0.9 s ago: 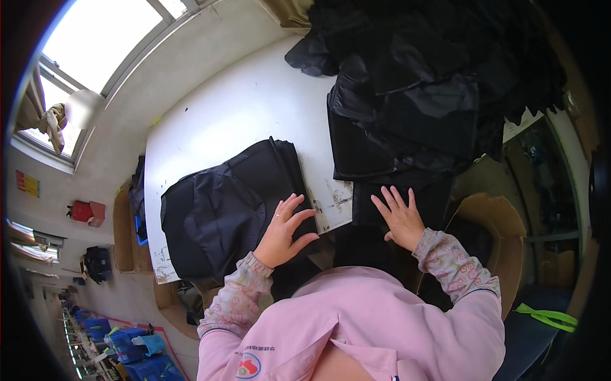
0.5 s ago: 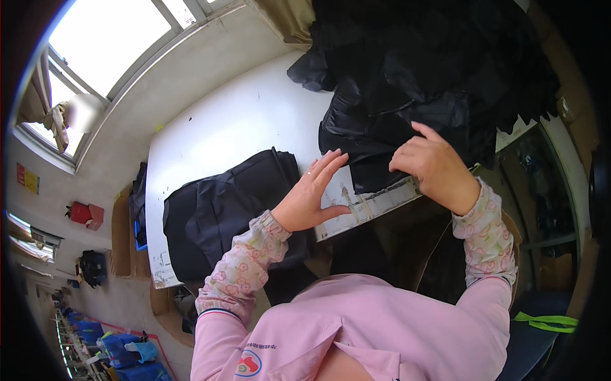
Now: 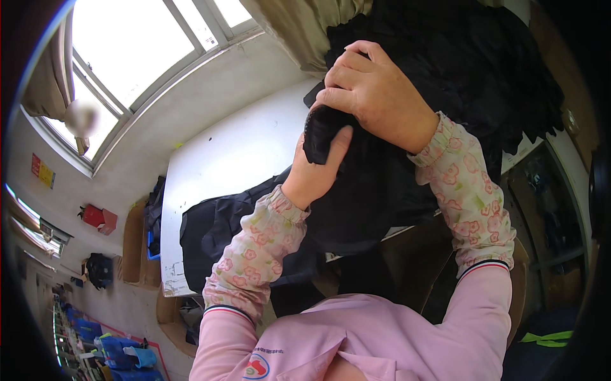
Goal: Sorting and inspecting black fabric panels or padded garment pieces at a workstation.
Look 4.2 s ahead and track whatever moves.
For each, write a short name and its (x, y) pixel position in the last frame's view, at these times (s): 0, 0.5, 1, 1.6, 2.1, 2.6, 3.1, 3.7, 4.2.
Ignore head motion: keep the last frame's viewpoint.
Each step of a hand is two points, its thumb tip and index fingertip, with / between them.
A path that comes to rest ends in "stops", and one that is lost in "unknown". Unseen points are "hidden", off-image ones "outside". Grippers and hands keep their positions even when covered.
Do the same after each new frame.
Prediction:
black padded fabric piece with mesh panel: (358, 181) (325, 192) (324, 215) (344, 221) (333, 221) (378, 164) (360, 155) (319, 220) (206, 189)
left hand: (351, 137)/(341, 108) (300, 118)/(310, 112) (302, 144)/(310, 145) (300, 181)/(320, 179) (284, 142)/(294, 155) (320, 228)/(318, 207) (343, 207)/(357, 205) (215, 191)/(244, 195) unknown
right hand: (339, 101)/(328, 93) (328, 172)/(346, 135) (356, 146)/(344, 144) (372, 144)/(371, 136) (346, 187)/(350, 173) (395, 72)/(396, 75) (399, 47)/(383, 46) (390, 164)/(393, 162) (110, 127)/(121, 123)

